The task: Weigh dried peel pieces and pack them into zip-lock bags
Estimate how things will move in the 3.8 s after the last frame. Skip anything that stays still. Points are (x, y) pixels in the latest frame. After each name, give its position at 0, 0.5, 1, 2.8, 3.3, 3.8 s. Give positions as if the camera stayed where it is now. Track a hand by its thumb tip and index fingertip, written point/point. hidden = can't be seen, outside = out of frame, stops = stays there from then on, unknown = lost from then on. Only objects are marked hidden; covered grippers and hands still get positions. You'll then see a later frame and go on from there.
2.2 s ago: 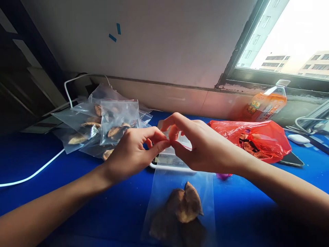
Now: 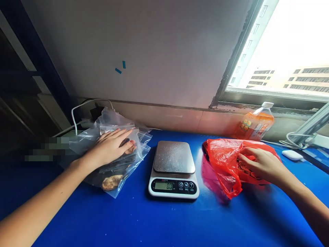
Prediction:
left hand: (134, 141)/(132, 130) (134, 142)/(130, 130) (135, 142)/(132, 131) (115, 132)/(114, 125) (115, 134)/(114, 128) (117, 134)/(116, 128)
right hand: (238, 155)/(244, 161) (242, 151)/(238, 147) (244, 151)/(244, 154) (241, 156)/(244, 159) (239, 158)/(243, 162) (239, 158)/(243, 162)

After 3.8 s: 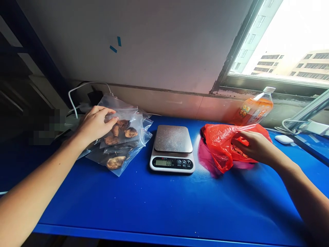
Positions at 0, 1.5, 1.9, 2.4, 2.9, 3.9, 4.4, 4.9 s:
left hand: (116, 118)/(115, 113) (122, 121)/(120, 116) (123, 120)/(122, 116) (124, 122)/(124, 117) stops
right hand: (232, 142)/(236, 145) (232, 145)/(238, 149) (231, 146)/(237, 150) (230, 148)/(234, 151) (229, 148)/(233, 151) (228, 149)/(233, 152) stops

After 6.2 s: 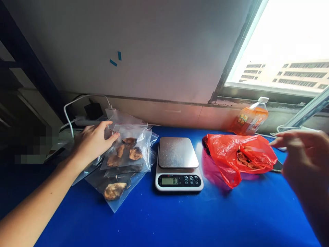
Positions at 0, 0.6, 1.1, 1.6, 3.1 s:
zip-lock bag of dried peel: (125, 148) (122, 147) (150, 206) (153, 209) (155, 223)
left hand: (117, 131)/(111, 122) (119, 135)/(117, 126) (149, 172)/(167, 160) (153, 180)/(176, 177) (159, 190)/(161, 205)
right hand: (277, 137)/(272, 137) (178, 166)/(176, 170) (184, 176)/(180, 167) (172, 188)/(171, 192) (181, 195)/(176, 199)

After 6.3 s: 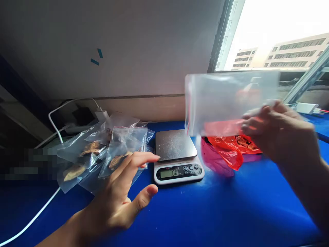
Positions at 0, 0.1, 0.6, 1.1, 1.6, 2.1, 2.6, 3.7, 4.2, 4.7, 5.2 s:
empty clear zip-lock bag: (231, 103) (211, 122) (161, 175) (154, 178) (150, 187) (167, 160) (166, 160) (163, 162) (163, 166) stops
left hand: (151, 185)/(157, 161) (151, 183)/(153, 153) (150, 158)/(153, 164) (134, 148)/(138, 152) (127, 144)/(127, 142) (134, 152)/(141, 148) (136, 154)/(142, 152) (141, 163)/(149, 164) (146, 168)/(152, 171) (147, 170)/(153, 174) (148, 173)/(154, 174)
right hand: (261, 109)/(252, 117) (243, 117)/(247, 124) (197, 150)/(198, 167) (194, 172)/(199, 195) (192, 179)/(203, 201) (197, 157)/(203, 183) (194, 158)/(200, 182) (192, 160)/(197, 180) (192, 157)/(194, 174) (189, 159)/(197, 177) (189, 160)/(198, 178)

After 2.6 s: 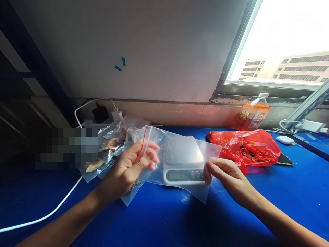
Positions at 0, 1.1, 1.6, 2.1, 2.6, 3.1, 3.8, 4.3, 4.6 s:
empty clear zip-lock bag: (179, 161) (176, 163) (176, 166) (176, 168) (176, 168) (178, 168) (179, 166) (179, 169) (179, 169)
left hand: (155, 153)/(158, 152) (160, 161)/(164, 163) (163, 166)/(166, 169) (164, 168)/(167, 172) (164, 170)/(168, 172) (165, 169)/(168, 171) (166, 169)/(167, 171) (167, 171)/(168, 172) (168, 172)/(168, 172)
right hand: (204, 162)/(208, 184) (202, 164)/(204, 182) (202, 161)/(202, 177) (199, 162)/(204, 180) (199, 163)/(204, 180) (200, 163)/(203, 181) (204, 161)/(201, 176) (200, 164)/(200, 179) (200, 164)/(201, 180)

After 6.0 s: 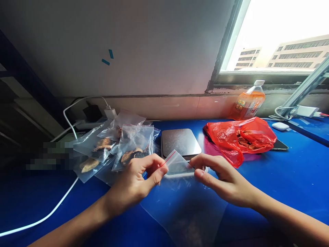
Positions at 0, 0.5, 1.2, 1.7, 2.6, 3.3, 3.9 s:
empty clear zip-lock bag: (184, 200) (186, 212) (190, 203) (196, 218) (188, 202) (196, 215) hidden
left hand: (168, 168)/(164, 179) (173, 181)/(170, 188) (162, 167)/(160, 178) (176, 186)/(179, 196) (154, 176)/(147, 192) (170, 185)/(167, 196) (136, 139)/(128, 136)
right hand: (191, 173)/(187, 175) (182, 177)/(187, 188) (199, 160)/(200, 168) (187, 187)/(173, 175) (207, 159)/(200, 162) (201, 181)/(193, 185) unknown

